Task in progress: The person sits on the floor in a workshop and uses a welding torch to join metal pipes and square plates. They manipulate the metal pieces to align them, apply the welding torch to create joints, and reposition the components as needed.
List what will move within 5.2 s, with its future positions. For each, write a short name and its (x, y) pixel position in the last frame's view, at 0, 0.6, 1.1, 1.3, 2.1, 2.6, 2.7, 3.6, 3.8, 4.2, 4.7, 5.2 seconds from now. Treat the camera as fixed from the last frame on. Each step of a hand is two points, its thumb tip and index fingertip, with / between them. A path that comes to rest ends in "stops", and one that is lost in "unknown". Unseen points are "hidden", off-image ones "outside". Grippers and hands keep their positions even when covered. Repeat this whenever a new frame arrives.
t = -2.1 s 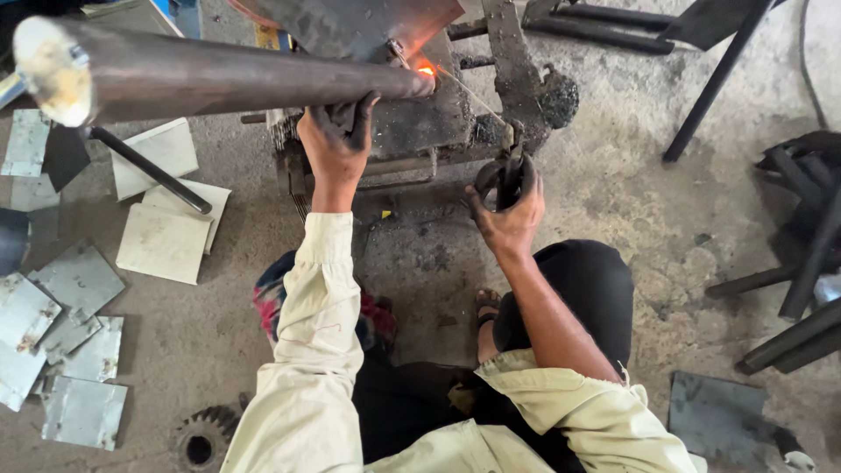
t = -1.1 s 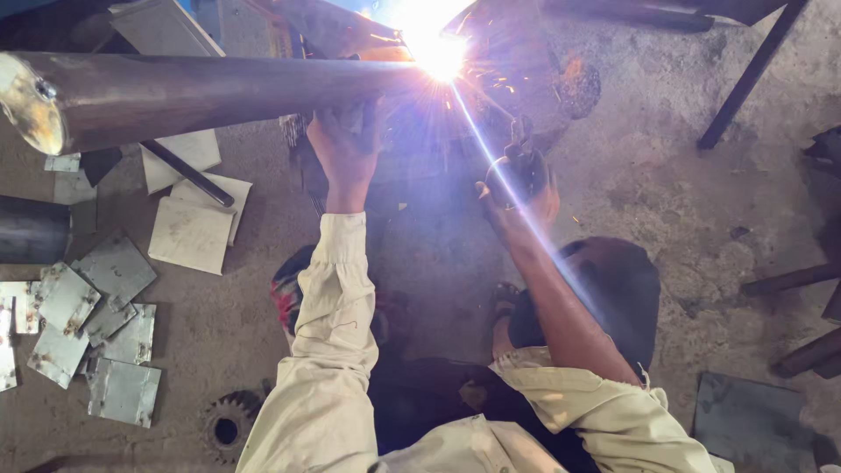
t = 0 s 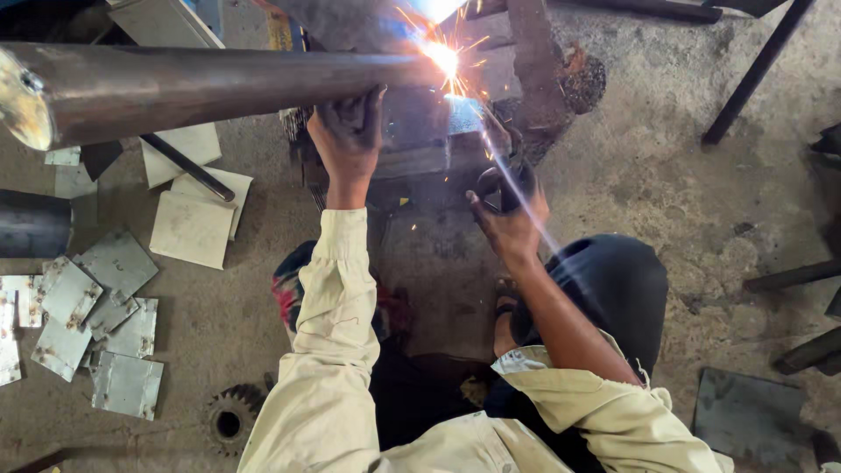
steel pipe with welded curved plate: (309, 78) (313, 68) (354, 33) (353, 33) (386, 39) (391, 41) (390, 41) (391, 47) stops
welding electrode holder with rod: (505, 179) (503, 186) (498, 183) (497, 184) (501, 185) (488, 191) stops
left hand: (378, 90)/(354, 83) (378, 82)/(355, 82) (372, 51)/(341, 36) (372, 49)/(344, 35) (373, 36)/(345, 22) (371, 24)/(347, 13) (370, 24)/(344, 12) (371, 27)/(351, 21) (372, 27)/(349, 24) stops
right hand: (471, 193)/(495, 173) (465, 197)/(497, 170) (462, 197)/(492, 171) (460, 197)/(490, 171) (461, 199)/(512, 166) (455, 201)/(494, 171) (451, 202)/(486, 178) (452, 203)/(492, 172) (452, 204)/(487, 176) (453, 204)/(487, 177) (450, 207)/(495, 174) (448, 206)/(475, 180)

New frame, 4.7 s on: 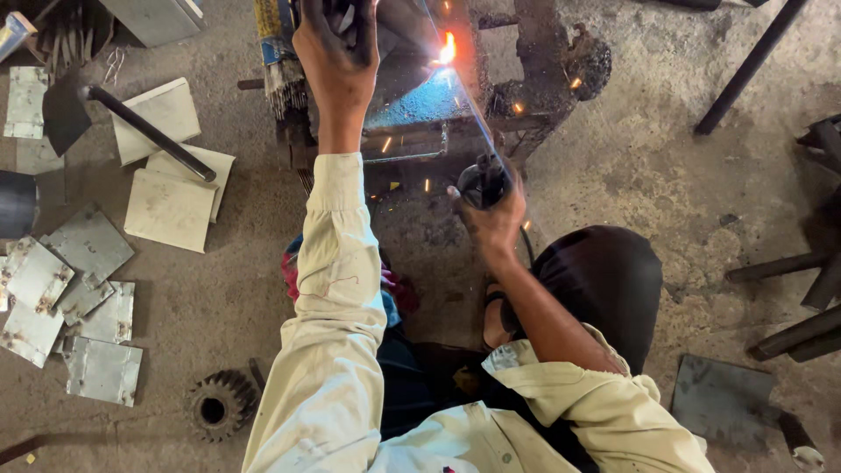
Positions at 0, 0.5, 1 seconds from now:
welding electrode holder with rod: (488, 177) (485, 177) (513, 168)
right hand: (449, 191)/(496, 158) (448, 191)/(476, 164) (474, 171)/(511, 150)

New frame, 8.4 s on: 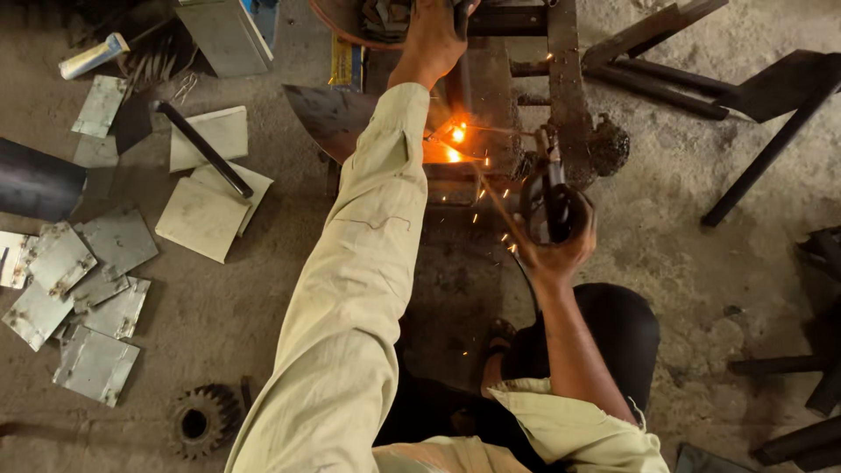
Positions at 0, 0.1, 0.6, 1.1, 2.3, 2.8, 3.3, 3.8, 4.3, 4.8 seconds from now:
right hand: (518, 212)/(567, 189) (525, 208)/(568, 187) (511, 212)/(554, 189) (510, 209)/(551, 187) (516, 201)/(559, 178) (516, 199)/(564, 177) stops

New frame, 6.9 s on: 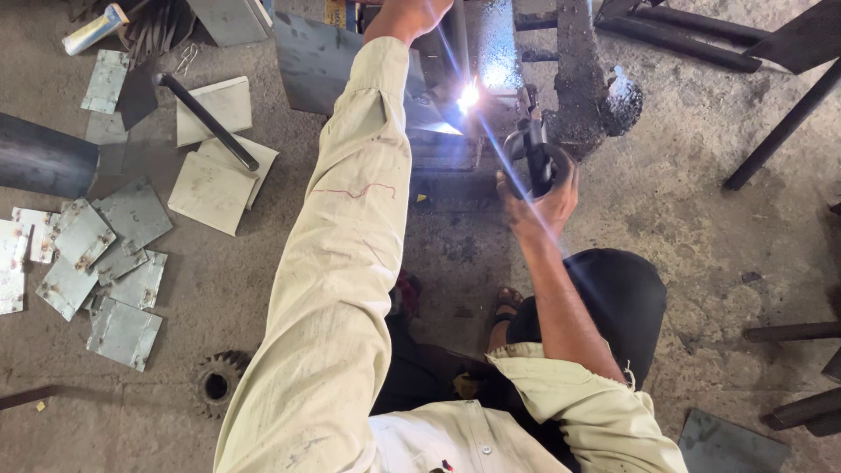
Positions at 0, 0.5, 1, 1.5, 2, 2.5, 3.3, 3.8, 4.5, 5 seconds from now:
steel pipe with welded curved plate: (452, 50) (452, 49) (452, 48) (454, 49) (453, 48) (455, 46) (450, 37) (537, 146) (459, 147) (465, 135)
welding electrode holder with rod: (535, 148) (528, 149) (538, 150) (536, 151) (534, 154) (568, 141) (689, 143) (735, 161) (515, 112) (484, 108)
right hand: (501, 176)/(551, 149) (496, 178)/(544, 150) (503, 176)/(553, 152) (501, 175)/(552, 152) (505, 173)/(555, 151) (530, 160)/(583, 146) (673, 143)/(704, 147) (738, 176)/(738, 145) (493, 157)/(537, 99) (467, 139)/(487, 88)

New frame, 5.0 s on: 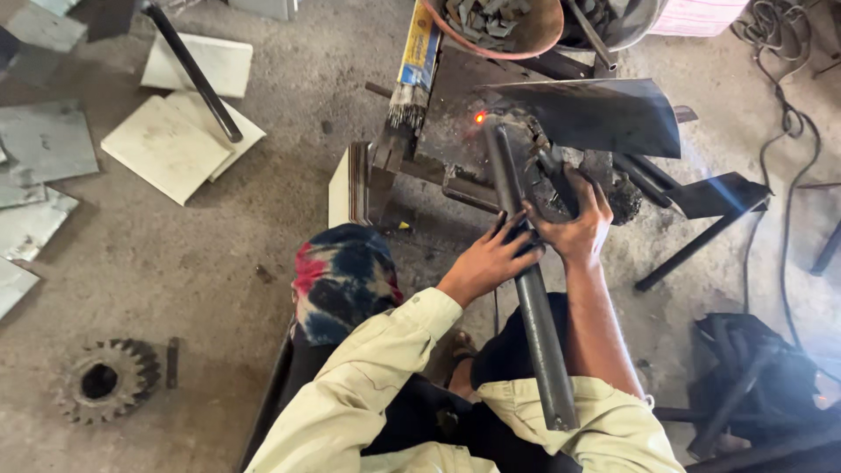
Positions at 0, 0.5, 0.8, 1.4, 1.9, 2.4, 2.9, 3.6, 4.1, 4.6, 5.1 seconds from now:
steel pipe with welded curved plate: (510, 197) (513, 202) (516, 201) (518, 199) (518, 196) (517, 196) (521, 199) (517, 196) (517, 190) (523, 209) (519, 200)
welding electrode holder with rod: (559, 181) (556, 171) (553, 167) (547, 166) (556, 162) (557, 164) (549, 166) (553, 162) (561, 158) (556, 169) (558, 168)

